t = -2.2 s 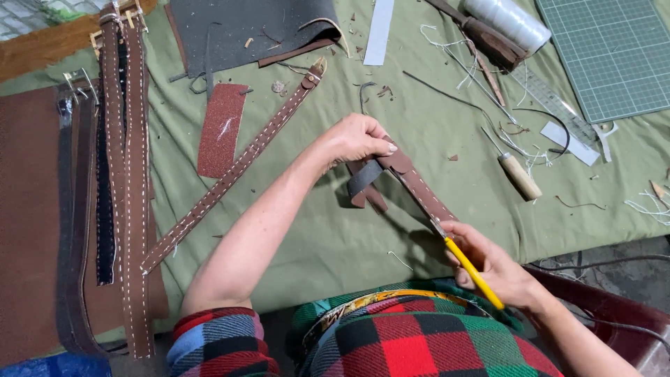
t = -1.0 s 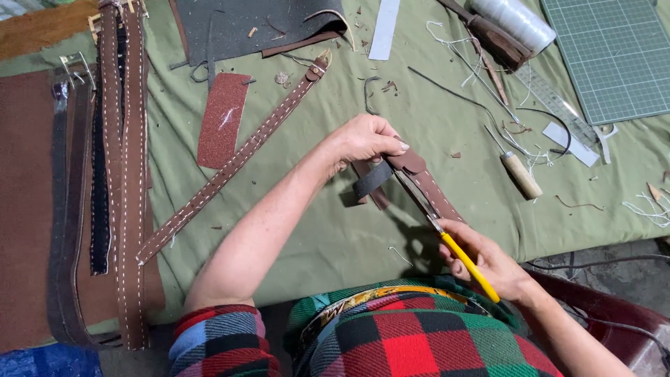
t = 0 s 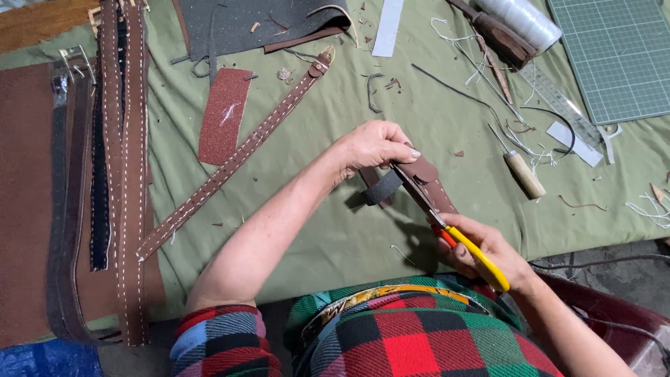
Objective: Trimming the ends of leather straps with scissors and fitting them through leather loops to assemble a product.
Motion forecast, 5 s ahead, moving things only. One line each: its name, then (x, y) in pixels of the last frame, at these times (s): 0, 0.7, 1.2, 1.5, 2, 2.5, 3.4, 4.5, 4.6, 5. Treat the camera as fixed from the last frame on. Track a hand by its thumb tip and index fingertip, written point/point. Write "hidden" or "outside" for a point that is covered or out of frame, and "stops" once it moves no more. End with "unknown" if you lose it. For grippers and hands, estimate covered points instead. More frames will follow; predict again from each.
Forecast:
scissors with yellow and red handles: (441, 224) (438, 227) (439, 230) (439, 228) (437, 228) (439, 228) (437, 231) (437, 253) (468, 241) (481, 149)
brown leather strap with white stitching and folded end: (437, 196) (437, 199) (436, 202) (437, 201) (440, 203) (440, 201) (441, 205) stops
long thin brown leather strip: (382, 187) (380, 190) (379, 193) (378, 191) (378, 191) (380, 191) (381, 193) (340, 208) stops
right hand: (458, 250)/(431, 222) (447, 252)/(432, 225) (440, 260)/(432, 233) (448, 250)/(427, 233) (443, 248)/(423, 236) (452, 249)/(422, 236) (429, 251)/(417, 245) (435, 275)/(424, 250) (458, 264)/(454, 230) (488, 165)/(489, 139)

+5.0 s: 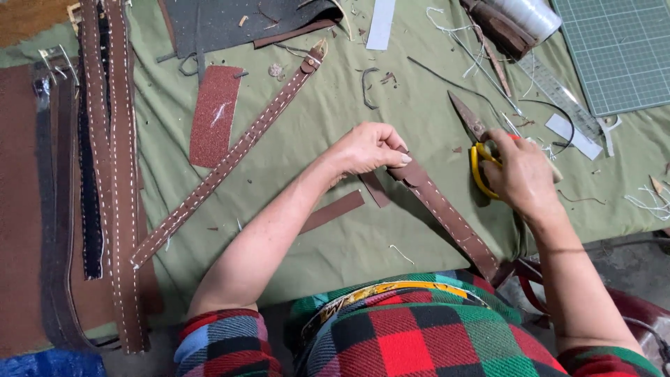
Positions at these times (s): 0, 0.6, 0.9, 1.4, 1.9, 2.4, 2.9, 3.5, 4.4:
scissors with yellow and red handles: (482, 145) (488, 141) (488, 141) (488, 141) (480, 136) (481, 141) (470, 183) (452, 183) (449, 175)
brown leather strap with white stitching and folded end: (443, 212) (448, 212) (454, 194) (459, 174) (439, 168) (438, 174) (435, 160) stops
left hand: (405, 162)/(400, 157) (413, 152)/(414, 145) (405, 156)/(419, 112) (426, 132)/(432, 115) (416, 124)/(408, 126) (405, 125)/(400, 126) (413, 121)/(406, 124) (413, 123)/(408, 122) (409, 129)/(404, 125)
right hand: (489, 163)/(490, 136) (415, 162)/(416, 171) (436, 146)/(429, 159) (436, 128)/(433, 145) (476, 129)/(488, 115) (494, 155)/(496, 125) (470, 200)/(471, 157) (437, 205)/(456, 152) (431, 197)/(449, 146)

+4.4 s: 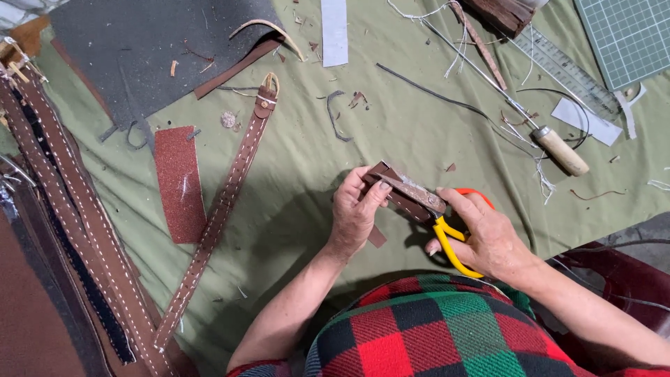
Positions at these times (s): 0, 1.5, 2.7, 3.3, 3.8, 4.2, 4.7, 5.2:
scissors with yellow and red handles: (441, 215) (443, 214) (490, 138) (496, 140) stops
brown leather strap with white stitching and folded end: (417, 213) (417, 216) (432, 229) (435, 241) (440, 229) (436, 231) (436, 226) (451, 212)
left hand: (387, 181)/(381, 172) (393, 184)/(384, 172) (387, 189)/(387, 174) (389, 215)/(393, 201) (378, 186)/(385, 179) (385, 182)/(381, 179) (382, 179)/(378, 179) (442, 217)/(427, 193)
right hand: (425, 248)/(436, 188) (428, 242)/(436, 192) (496, 164)/(502, 134) (400, 205)/(406, 225) (395, 183)/(402, 176) (393, 186)/(398, 180) (397, 180)/(388, 176) (413, 147)/(412, 142)

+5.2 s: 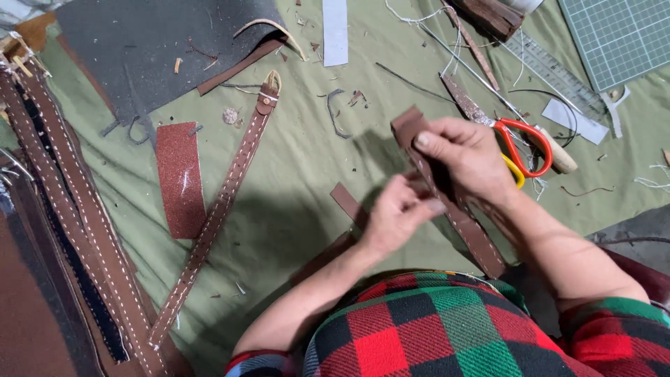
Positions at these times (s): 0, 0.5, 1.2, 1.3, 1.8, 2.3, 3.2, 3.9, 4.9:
scissors with yellow and red handles: (494, 130) (494, 130) (494, 130) (494, 130) (494, 130) (494, 130) (494, 130) (494, 130) (505, 156)
brown leather strap with white stitching and folded end: (450, 201) (409, 182) (407, 195) (411, 198) (413, 206) stops
left hand: (441, 208)/(426, 186) (344, 162)/(344, 139) (326, 123)/(327, 137) (329, 124)/(330, 138) (332, 130)/(331, 140) (337, 133)/(335, 141) (338, 139)/(335, 140) (341, 137)/(339, 137) (333, 144)/(330, 147)
right hand: (413, 139)/(413, 134) (361, 70)/(364, 72) (364, 125)/(362, 119) (358, 136)/(359, 127) (357, 140)/(363, 137) (353, 140)/(358, 137) (356, 148)/(359, 124) (376, 127)/(368, 121) (488, 178)/(504, 126)

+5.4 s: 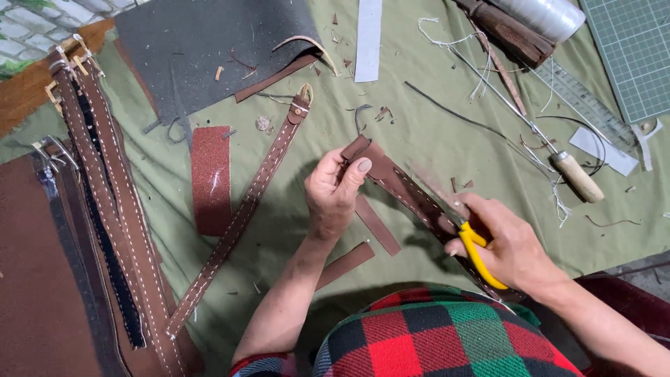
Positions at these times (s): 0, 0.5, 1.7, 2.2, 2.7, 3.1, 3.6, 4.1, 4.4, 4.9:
scissors with yellow and red handles: (461, 222) (448, 216) (444, 216) (444, 215) (443, 215) (444, 214) (445, 213) stops
left hand: (365, 162)/(360, 144) (369, 163)/(365, 153) (370, 168)/(366, 157) (369, 167)/(366, 158) (370, 169)/(367, 160) (371, 169)/(368, 159) (374, 168)/(369, 159) (375, 169)/(372, 164) stops
right hand: (445, 247)/(451, 200) (430, 240)/(442, 194) (421, 239)/(430, 196) (423, 237)/(431, 197) (423, 235)/(432, 200) (423, 230)/(430, 201) (423, 226)/(431, 199) (426, 222)/(437, 196) (428, 223)/(441, 192) (434, 228)/(443, 193)

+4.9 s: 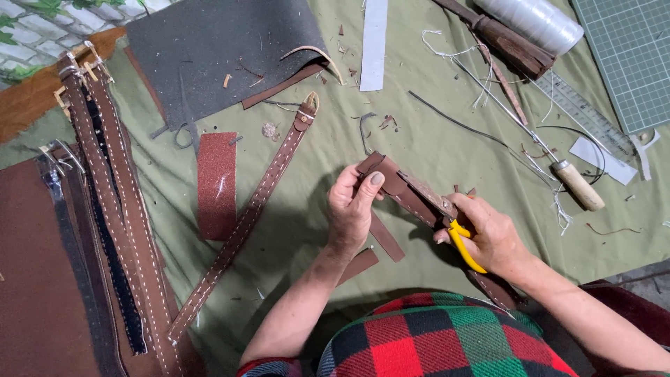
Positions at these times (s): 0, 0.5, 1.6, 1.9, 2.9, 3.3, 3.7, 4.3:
scissors with yellow and red handles: (450, 218) (453, 218) (454, 221) (455, 222) (497, 159) stops
brown leather strap with white stitching and folded end: (431, 218) (433, 218) (433, 222) (433, 222) (443, 230) (441, 238) (445, 241) (444, 242)
right hand: (435, 233)/(443, 199) (438, 235)/(445, 200) (438, 237)/(446, 202) (444, 229)/(444, 204) (438, 190)/(439, 187) (404, 188)/(405, 189) stops

